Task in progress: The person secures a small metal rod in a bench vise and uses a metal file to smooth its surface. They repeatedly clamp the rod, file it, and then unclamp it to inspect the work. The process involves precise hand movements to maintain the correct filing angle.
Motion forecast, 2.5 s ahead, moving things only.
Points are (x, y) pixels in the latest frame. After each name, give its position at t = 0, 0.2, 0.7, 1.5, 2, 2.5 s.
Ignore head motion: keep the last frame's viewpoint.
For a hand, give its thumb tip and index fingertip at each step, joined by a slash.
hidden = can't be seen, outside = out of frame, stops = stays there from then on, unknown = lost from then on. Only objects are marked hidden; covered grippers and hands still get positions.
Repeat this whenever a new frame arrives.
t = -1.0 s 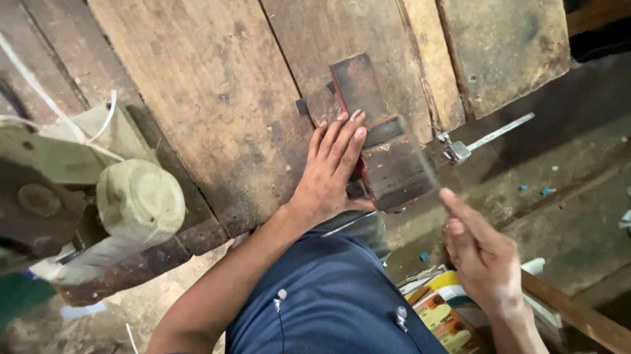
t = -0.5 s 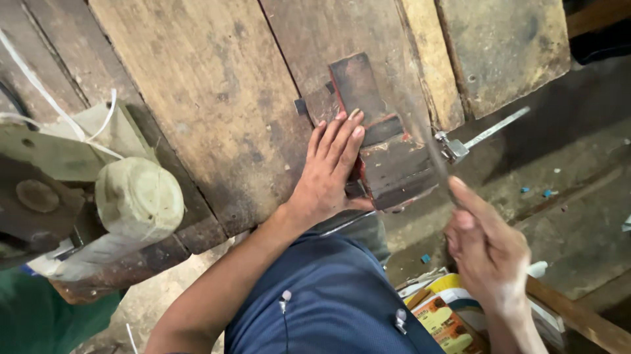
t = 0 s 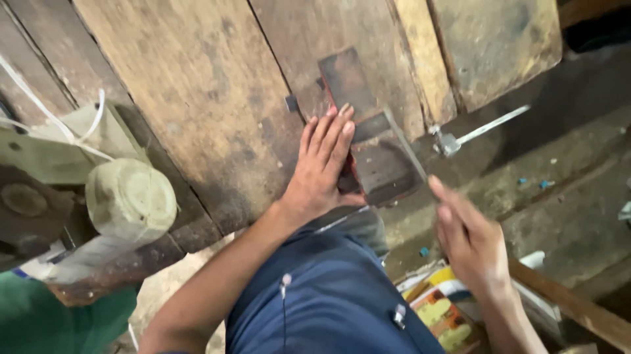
metal file with wooden handle: (419, 167) (415, 166) (436, 199) (409, 150) (473, 40) (484, 17)
left hand: (366, 207)/(350, 127) (362, 206)/(346, 124) (364, 204)/(347, 125) (366, 203)/(346, 125) (360, 234)/(350, 194) (380, 211)/(385, 188)
right hand: (444, 218)/(437, 189) (436, 211)/(431, 182) (453, 236)/(446, 205) (435, 196)/(431, 169) (498, 76)/(500, 35) (452, 167)/(415, 134)

